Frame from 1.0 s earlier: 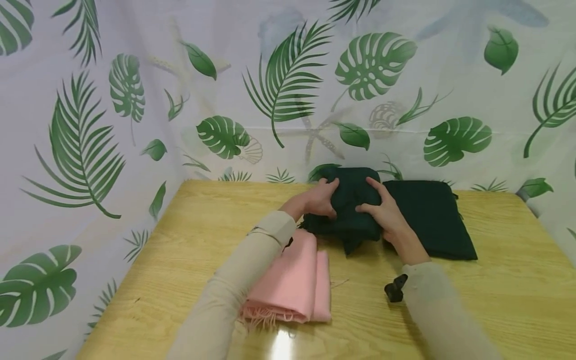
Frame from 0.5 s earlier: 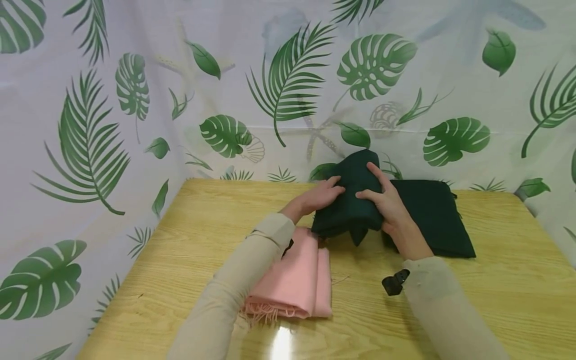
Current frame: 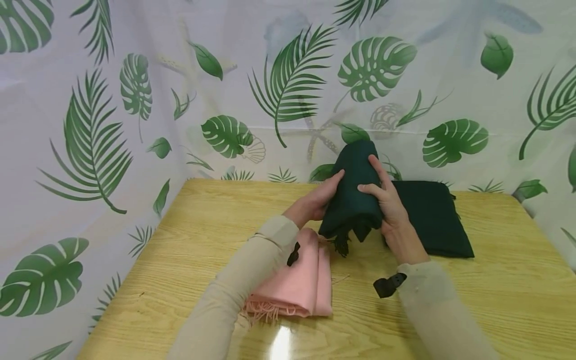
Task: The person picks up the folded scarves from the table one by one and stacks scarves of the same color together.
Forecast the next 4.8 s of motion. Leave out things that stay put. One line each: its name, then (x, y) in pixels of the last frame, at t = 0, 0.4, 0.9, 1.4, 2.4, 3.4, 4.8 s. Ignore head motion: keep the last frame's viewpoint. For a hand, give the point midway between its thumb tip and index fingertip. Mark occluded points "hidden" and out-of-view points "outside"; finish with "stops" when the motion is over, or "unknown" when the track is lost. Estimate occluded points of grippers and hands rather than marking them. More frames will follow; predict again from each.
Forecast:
dark green folded scarf: (353, 191) (362, 184) (366, 196) (371, 221) (370, 244) (374, 248) (380, 270)
left hand: (352, 175) (351, 167) (360, 181) (370, 206) (364, 231) (369, 240) (374, 252)
right hand: (368, 170) (380, 167) (390, 181) (396, 203) (395, 220) (401, 223) (394, 242)

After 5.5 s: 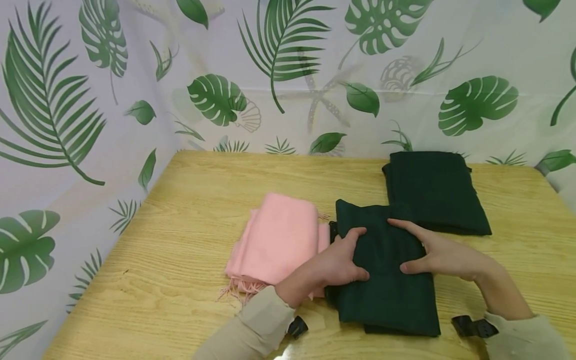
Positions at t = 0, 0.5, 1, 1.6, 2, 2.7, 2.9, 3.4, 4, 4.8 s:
dark green folded scarf: (384, 268) (375, 266) (367, 263) (366, 264) (365, 265) (365, 264) (365, 264) (365, 263) (367, 263) (366, 268)
left hand: (370, 244) (364, 244) (356, 239) (352, 241) (348, 241) (349, 241) (349, 241) (349, 241) (354, 240) (372, 217)
right hand: (393, 236) (388, 237) (386, 233) (389, 236) (387, 239) (385, 244) (386, 244) (388, 245) (396, 243) (404, 229)

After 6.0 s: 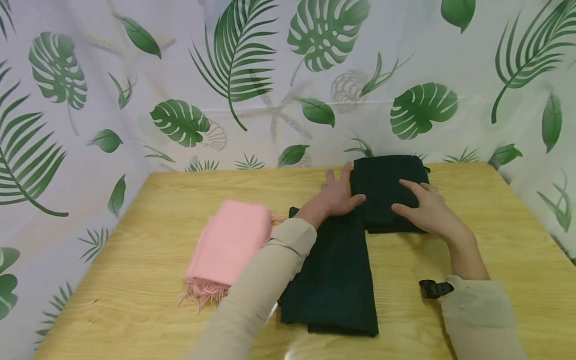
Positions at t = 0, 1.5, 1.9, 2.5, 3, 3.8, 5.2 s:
dark green folded scarf: (392, 192) (398, 193) (401, 198) (403, 202) (403, 204) (406, 214) (413, 223)
left hand: (360, 178) (388, 203) (393, 209) (396, 212) (399, 217) (401, 225) (406, 222)
right hand: (396, 191) (408, 200) (412, 199) (415, 207) (417, 211) (420, 220) (422, 218)

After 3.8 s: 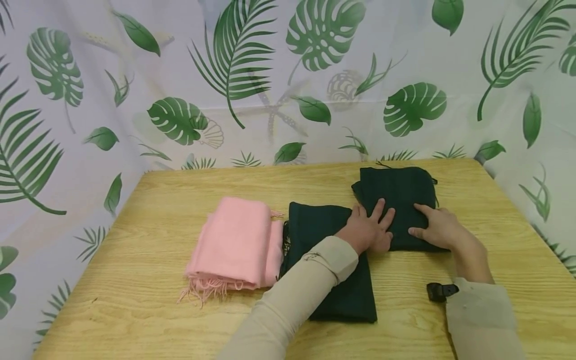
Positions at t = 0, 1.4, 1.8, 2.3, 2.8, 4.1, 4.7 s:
dark green folded scarf: (399, 208) (406, 216) (405, 217) (405, 213) (398, 202) (326, 239) (326, 253)
left hand: (395, 219) (399, 216) (399, 217) (396, 209) (389, 198) (319, 234) (320, 250)
right hand: (412, 214) (414, 212) (413, 211) (411, 202) (405, 191) (333, 226) (335, 249)

